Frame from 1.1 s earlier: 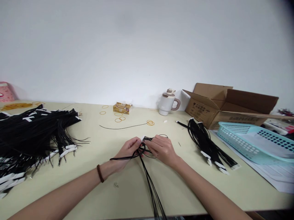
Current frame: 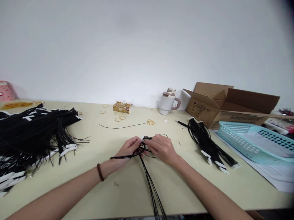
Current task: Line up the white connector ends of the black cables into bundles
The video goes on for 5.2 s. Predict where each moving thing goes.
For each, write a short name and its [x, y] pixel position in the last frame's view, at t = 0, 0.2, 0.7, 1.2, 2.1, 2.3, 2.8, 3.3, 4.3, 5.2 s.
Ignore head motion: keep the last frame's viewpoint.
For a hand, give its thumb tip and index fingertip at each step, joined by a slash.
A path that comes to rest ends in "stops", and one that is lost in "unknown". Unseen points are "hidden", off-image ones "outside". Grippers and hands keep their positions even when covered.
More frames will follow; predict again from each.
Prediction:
black cable harness with white connectors: [141, 148] [141, 148] [141, 148] [141, 148] [142, 148] [142, 148] [137, 142] [137, 142] [132, 138] [139, 142]
left hand: [143, 139]/[144, 146] [142, 140]/[144, 146] [142, 140]/[144, 146] [142, 140]/[144, 146] [144, 140]/[146, 146] [144, 141]/[146, 147] [136, 137]/[139, 138] [138, 137]/[138, 139] [132, 133]/[133, 135] [138, 135]/[140, 141]
right hand: [148, 143]/[146, 143] [148, 143]/[146, 143] [148, 143]/[146, 144] [148, 143]/[146, 144] [149, 143]/[147, 144] [149, 143]/[147, 145] [153, 137]/[150, 134] [139, 152]/[136, 150] [178, 118]/[176, 122] [147, 141]/[147, 145]

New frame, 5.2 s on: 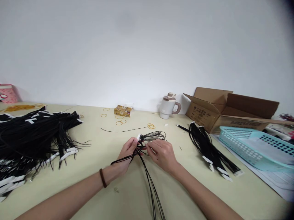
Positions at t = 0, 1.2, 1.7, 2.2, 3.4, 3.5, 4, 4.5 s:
black cable harness with white connectors: [140, 147] [137, 144] [139, 143] [140, 144] [140, 145] [140, 145] [138, 142] [134, 142]
left hand: [139, 140]/[141, 145] [137, 139]/[139, 142] [138, 139]/[140, 142] [139, 140]/[140, 143] [140, 141]/[140, 144] [139, 141]/[141, 144] [137, 138]/[138, 141] [135, 137]/[135, 139]
right hand: [148, 146]/[148, 150] [159, 135]/[159, 136] [156, 144]/[151, 146] [145, 151]/[140, 150] [144, 151]/[139, 153] [144, 151]/[139, 153] [152, 146]/[146, 144] [178, 126]/[175, 129]

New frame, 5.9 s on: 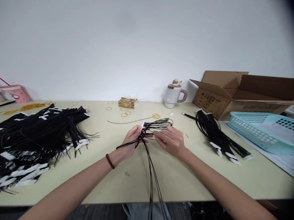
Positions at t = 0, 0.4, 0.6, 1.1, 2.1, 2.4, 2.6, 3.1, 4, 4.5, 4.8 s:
black cable harness with white connectors: [143, 135] [143, 135] [143, 136] [148, 140] [144, 137] [144, 136] [144, 135] [144, 135] [140, 131] [143, 134] [143, 134]
left hand: [143, 128]/[145, 132] [144, 128]/[145, 133] [144, 128]/[146, 133] [149, 132]/[150, 139] [145, 132]/[144, 135] stops
right hand: [156, 134]/[155, 134] [156, 134]/[155, 133] [156, 134]/[155, 134] [153, 136]/[152, 136] [145, 146]/[144, 145] [145, 146]/[146, 146] [146, 145]/[144, 145] [145, 145]/[143, 145] [176, 113]/[172, 116] [154, 132]/[151, 136] [155, 132]/[153, 137]

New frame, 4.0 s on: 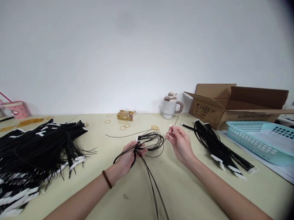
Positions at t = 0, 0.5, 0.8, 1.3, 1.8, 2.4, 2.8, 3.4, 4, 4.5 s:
black cable harness with white connectors: [139, 146] [143, 149] [143, 149] [144, 149] [147, 151] [141, 149] [142, 149] [144, 147] [142, 147] [138, 146]
left hand: [139, 142]/[139, 143] [142, 142]/[144, 146] [143, 141]/[146, 144] [143, 142]/[145, 148] [147, 145]/[148, 150] [142, 144]/[144, 145] [143, 143]/[146, 146] [144, 145]/[145, 146] [141, 143]/[143, 145] [138, 142]/[141, 143]
right hand: [174, 127]/[170, 129] [154, 147]/[151, 151] [154, 147]/[153, 152] [154, 148]/[152, 152] [153, 149]/[150, 152] [166, 136]/[163, 131] [153, 153]/[149, 153] [148, 157]/[148, 158] [156, 141]/[151, 143] [164, 137]/[160, 135]

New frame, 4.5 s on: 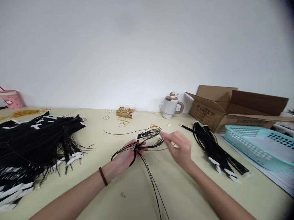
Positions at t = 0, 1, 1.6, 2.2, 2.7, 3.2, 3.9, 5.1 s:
black cable harness with white connectors: [138, 145] [145, 151] [142, 149] [139, 148] [136, 144] [141, 146] [142, 147] [144, 147]
left hand: [138, 141]/[140, 142] [144, 146]/[145, 149] [141, 144]/[144, 144] [139, 143]/[140, 144] [137, 140]/[138, 142] [141, 142]/[142, 146] [142, 142]/[142, 148] [143, 142]/[144, 147]
right hand: [165, 137]/[161, 135] [153, 149]/[150, 150] [152, 148]/[148, 145] [145, 159]/[140, 158] [171, 131]/[168, 134] [154, 147]/[152, 149] [153, 148]/[152, 153] [153, 147]/[156, 155]

